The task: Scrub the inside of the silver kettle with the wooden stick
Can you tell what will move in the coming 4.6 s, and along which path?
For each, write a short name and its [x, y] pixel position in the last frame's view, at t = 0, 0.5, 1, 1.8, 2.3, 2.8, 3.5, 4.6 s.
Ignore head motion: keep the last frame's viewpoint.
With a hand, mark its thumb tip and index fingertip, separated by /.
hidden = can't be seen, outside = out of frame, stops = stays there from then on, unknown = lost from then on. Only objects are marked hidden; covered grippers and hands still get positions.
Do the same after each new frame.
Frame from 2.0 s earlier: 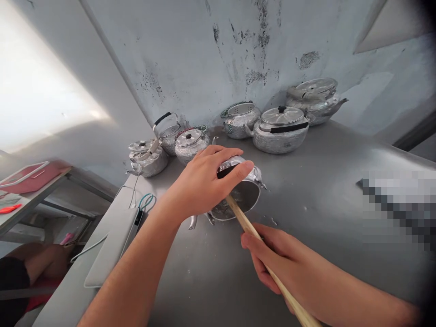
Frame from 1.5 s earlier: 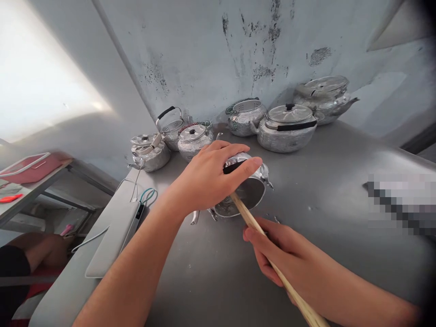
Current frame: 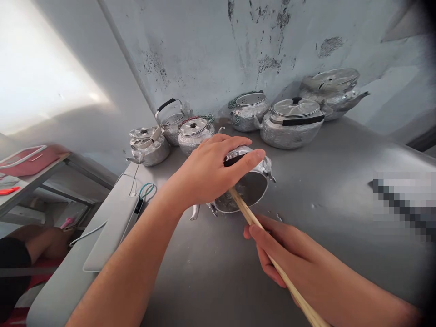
hammer with a long wooden handle: [266, 238] [268, 238] [271, 237] [270, 239] [269, 240] [270, 237] [267, 237] [277, 232]
right hand: [247, 224]/[262, 260] [248, 221]/[266, 257] [248, 221]/[269, 260] [249, 220]/[261, 257] [249, 219]/[255, 255] [250, 217]/[255, 251] [249, 225]/[266, 264] [255, 211]/[269, 249]

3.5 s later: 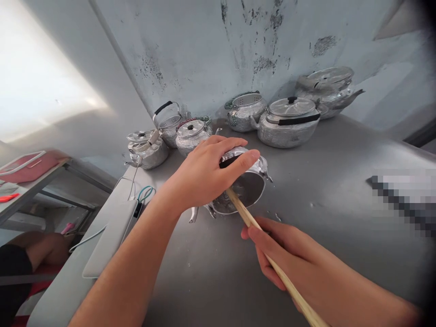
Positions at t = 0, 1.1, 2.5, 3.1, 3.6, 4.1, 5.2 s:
hammer with a long wooden handle: [266, 238] [276, 233] [270, 237] [265, 237] [267, 238] [272, 232] [269, 239]
left hand: [258, 153]/[252, 147] [257, 150]/[251, 146] [256, 147]/[247, 144] [257, 146]/[248, 144] [258, 147]/[249, 145] [256, 150]/[252, 146] [289, 175]/[259, 157]
right hand: [248, 226]/[265, 265] [254, 212]/[268, 250] [248, 222]/[262, 256] [246, 226]/[264, 264] [246, 223]/[265, 259] [249, 219]/[269, 258] [252, 229]/[236, 203]

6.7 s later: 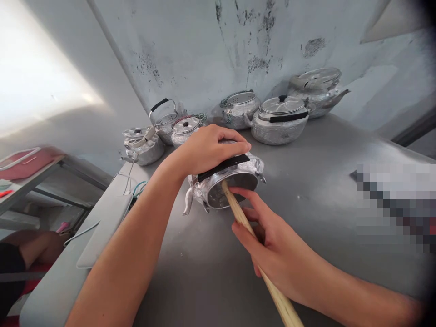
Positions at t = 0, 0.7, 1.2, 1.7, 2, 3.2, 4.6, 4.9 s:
hammer with a long wooden handle: [252, 238] [253, 236] [254, 233] [253, 232] [253, 231] stops
left hand: [250, 146]/[251, 151] [248, 143]/[247, 150] [245, 141]/[245, 150] stops

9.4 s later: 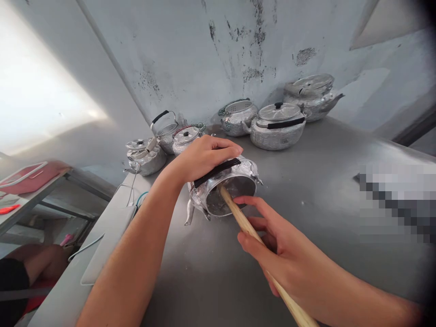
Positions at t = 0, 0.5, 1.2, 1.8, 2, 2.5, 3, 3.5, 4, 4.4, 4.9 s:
dented silver kettle without a lid: [223, 182] [223, 182] [223, 182] [215, 176] [215, 171] [219, 178] [209, 170] [202, 164] [195, 168] [205, 182] [215, 189]
hammer with a long wooden handle: [257, 241] [258, 240] [255, 243] [274, 243] [283, 223] [313, 144] [308, 141] [299, 189] [284, 163] [253, 193] [271, 228]
left hand: [244, 149]/[245, 158] [244, 149]/[245, 158] [244, 149]/[245, 157] [209, 127]/[215, 145] [201, 127]/[212, 145] [195, 159]/[198, 169] [188, 162]/[217, 168] [178, 161]/[196, 165] [173, 156]/[182, 162] [194, 162]/[196, 151] [222, 179]/[211, 160]
right hand: [235, 229]/[234, 208] [235, 228]/[234, 207] [235, 233]/[231, 210] [260, 239]/[234, 207] [274, 227]/[241, 200] [310, 161]/[281, 137] [299, 161]/[335, 184] [283, 184]/[317, 194] [268, 180]/[314, 193] [258, 206]/[292, 216] [245, 216]/[273, 241]

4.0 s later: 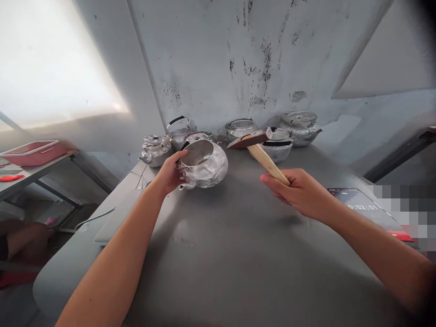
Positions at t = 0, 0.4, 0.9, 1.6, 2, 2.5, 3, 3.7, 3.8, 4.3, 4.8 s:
dented silver kettle without a lid: [204, 164] [213, 174] [220, 179] [223, 180] stops
hammer with a long wooden handle: [270, 166] [246, 187] [256, 213] [248, 226] [239, 228] [238, 231] [241, 229] [241, 227] [242, 229] [242, 228] [244, 226]
left hand: [189, 152]/[193, 158] [208, 157]/[208, 150] [227, 171]/[220, 158] [245, 179]/[241, 158] [245, 174]/[240, 160] [241, 174]/[233, 162] [240, 171]/[236, 161] [234, 171]/[237, 159] [234, 171]/[237, 159] stops
right hand: [258, 176]/[287, 189] [249, 196]/[272, 206] [238, 202]/[256, 223] [234, 211]/[243, 237] [227, 213]/[234, 242] [225, 215]/[234, 239] [227, 213]/[236, 237] [227, 211]/[238, 237] [228, 212]/[239, 237] [227, 213]/[239, 235] [228, 210]/[239, 232]

